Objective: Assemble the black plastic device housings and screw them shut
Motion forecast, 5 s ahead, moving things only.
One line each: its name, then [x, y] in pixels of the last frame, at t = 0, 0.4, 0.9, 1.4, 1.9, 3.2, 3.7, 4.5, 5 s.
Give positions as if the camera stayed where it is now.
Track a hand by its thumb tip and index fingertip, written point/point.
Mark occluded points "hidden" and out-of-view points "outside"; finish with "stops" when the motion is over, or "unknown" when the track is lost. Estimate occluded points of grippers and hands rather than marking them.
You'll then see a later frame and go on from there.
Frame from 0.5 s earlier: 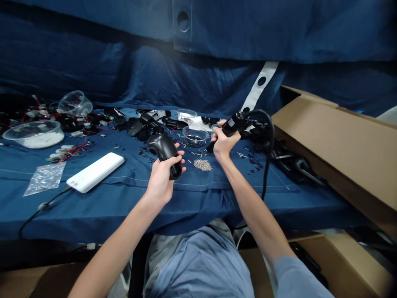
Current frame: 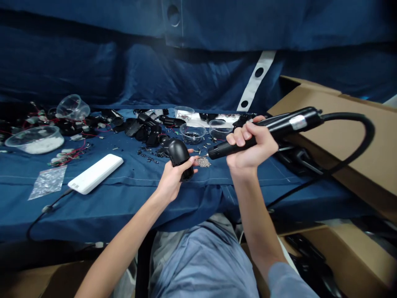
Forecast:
black plastic device housing: [181, 157] [183, 159] [184, 160] [185, 160] [184, 160] [184, 159] [182, 160] [185, 165] [186, 166]
black corded electric screwdriver: [267, 132] [277, 137] [286, 139] [285, 143] [283, 147] [282, 159] [275, 180] [278, 232] [245, 251]
left hand: [197, 158]/[193, 151] [200, 161]/[197, 153] [202, 162]/[196, 155] [202, 162]/[197, 155] [204, 162]/[196, 156] [206, 166]/[197, 161] [204, 164]/[195, 159] [207, 169]/[197, 162] [208, 171]/[199, 165]
right hand: [249, 124]/[256, 122] [256, 128]/[263, 125] [263, 130]/[271, 128] [263, 134]/[270, 131] [263, 138]/[270, 134] [260, 149]/[268, 146] [244, 171]/[256, 169] [219, 203]/[239, 209] [198, 220]/[216, 234]

